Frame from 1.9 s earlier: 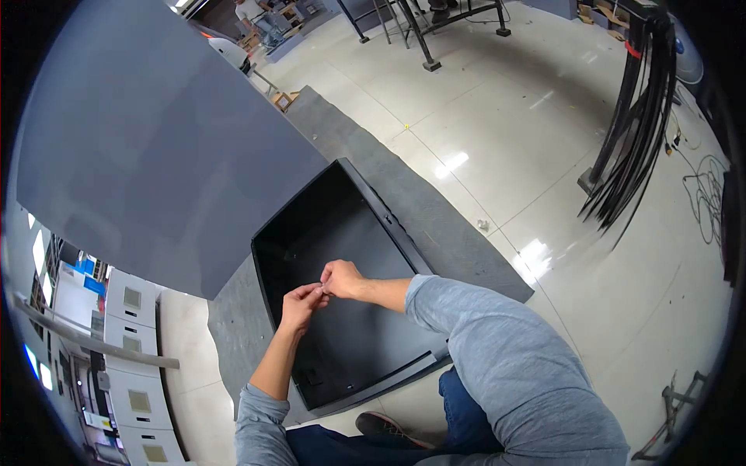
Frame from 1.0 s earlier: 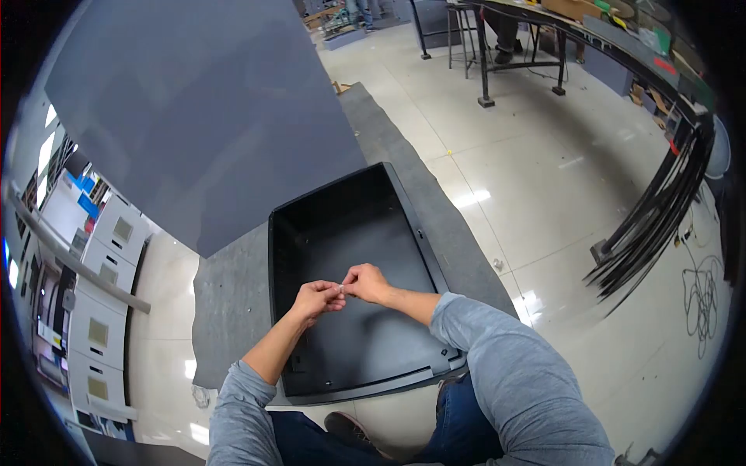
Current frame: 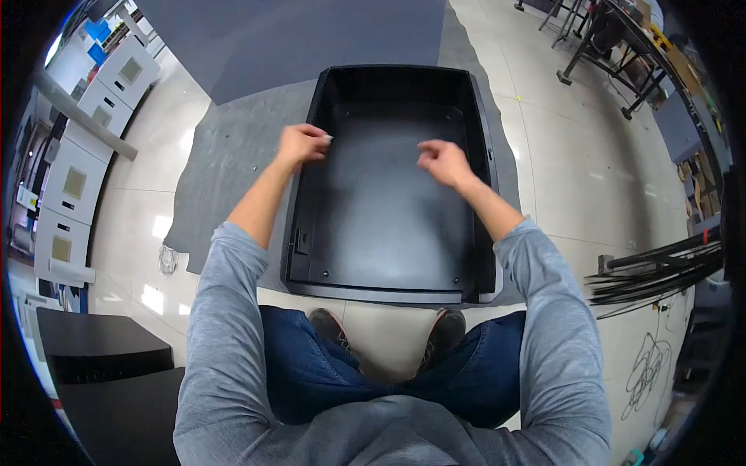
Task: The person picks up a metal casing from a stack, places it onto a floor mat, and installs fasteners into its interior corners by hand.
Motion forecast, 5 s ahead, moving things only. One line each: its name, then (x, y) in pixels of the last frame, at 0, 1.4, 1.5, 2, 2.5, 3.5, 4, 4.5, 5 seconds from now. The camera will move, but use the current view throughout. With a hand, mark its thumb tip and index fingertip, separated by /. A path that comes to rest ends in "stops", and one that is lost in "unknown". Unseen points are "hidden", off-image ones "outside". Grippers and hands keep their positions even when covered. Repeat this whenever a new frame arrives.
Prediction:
left hand: (329, 143)/(326, 142) (313, 158)/(300, 144) (311, 166)/(296, 150) (304, 167)/(294, 146) (297, 178)/(286, 155) (298, 177)/(291, 174) stops
right hand: (422, 158)/(424, 150) (480, 159)/(496, 150) (480, 161)/(497, 152) (486, 196)/(501, 185) (489, 223)/(493, 225) (442, 130)/(440, 127) (441, 120)/(443, 123) (445, 118)/(445, 122) (451, 119)/(452, 121)

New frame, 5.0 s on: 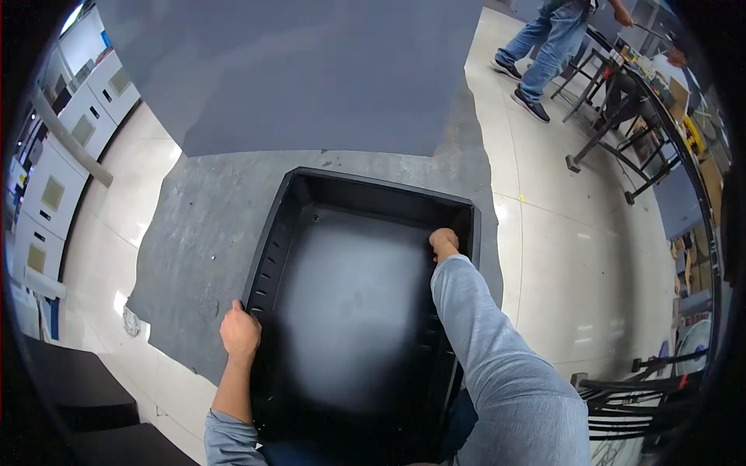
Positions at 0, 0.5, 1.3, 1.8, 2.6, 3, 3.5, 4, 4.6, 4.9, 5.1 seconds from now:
black metal casing: (359, 309) (356, 314) (361, 325) (356, 325) (354, 322) (376, 302) (368, 302) (378, 293) (379, 253) stops
left hand: (248, 315)/(240, 312) (248, 316)/(240, 313) (244, 320)/(239, 313) (242, 316)/(236, 309) (240, 318)/(235, 309) (238, 321)/(234, 307) (251, 313)/(237, 305) (435, 259)/(417, 250) (436, 249)/(435, 251) (436, 240)/(433, 243) (442, 233)/(439, 234)
right hand: (438, 231)/(439, 231) (435, 235)/(433, 238) (420, 222)/(428, 218) unknown

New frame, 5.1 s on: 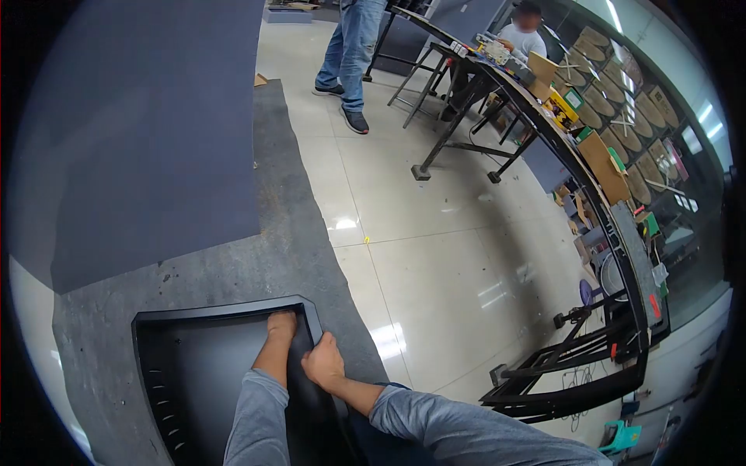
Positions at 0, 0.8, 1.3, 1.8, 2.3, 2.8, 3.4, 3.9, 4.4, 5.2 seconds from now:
black metal casing: (231, 387) (244, 412) (251, 403) (252, 400) (253, 402) (246, 405) (244, 401) stops
small white piece: hidden hidden hidden hidden hidden (197, 318) (181, 314) hidden hidden hidden
left hand: (289, 318)/(287, 317) (296, 333)/(301, 326) (300, 332)/(287, 332) (295, 326)/(294, 332) (270, 319)/(270, 317) (143, 350)/(148, 352) (187, 311)/(180, 316) (157, 328)/(155, 329) (180, 337)/(175, 339) (175, 340)/(173, 340)

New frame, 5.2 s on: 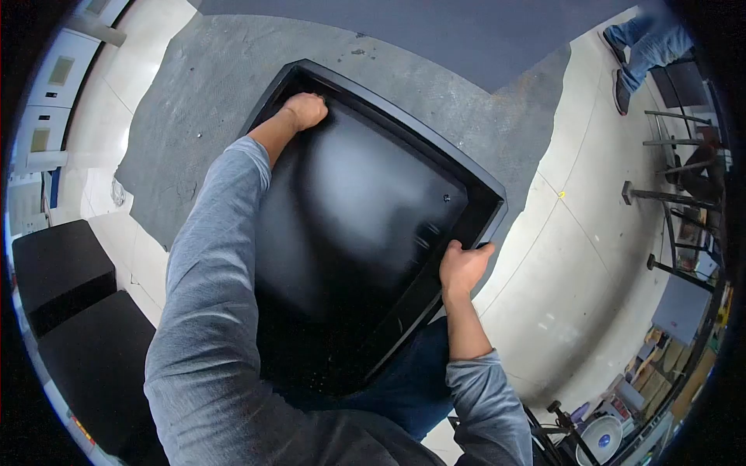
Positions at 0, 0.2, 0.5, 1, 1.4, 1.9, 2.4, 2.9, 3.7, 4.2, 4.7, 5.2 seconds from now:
left hand: (316, 113)/(312, 112) (319, 115)/(315, 111) (318, 117)/(314, 116) (318, 119)/(315, 115) (318, 121)/(310, 116) (316, 116)/(316, 113) (319, 117)/(316, 116) (322, 116)/(321, 119) (323, 118)/(320, 116) (324, 109)/(323, 109) (312, 114)/(318, 116) (330, 120)/(320, 119)

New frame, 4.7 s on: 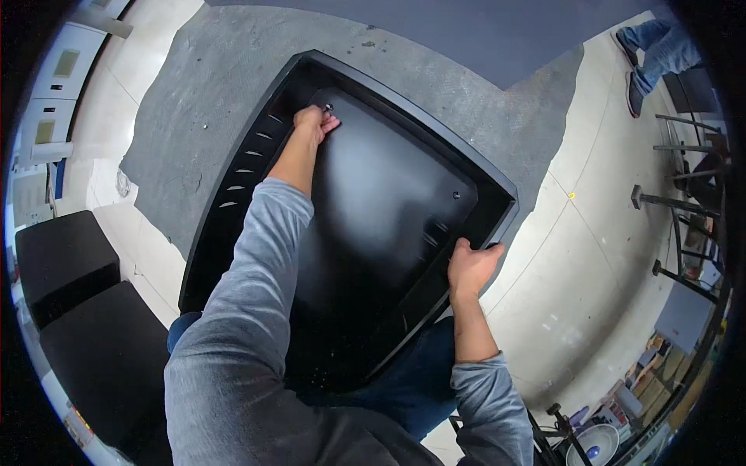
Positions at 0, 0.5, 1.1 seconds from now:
left hand: (319, 106)/(326, 108) (338, 112)/(328, 111) (327, 109)/(330, 106)

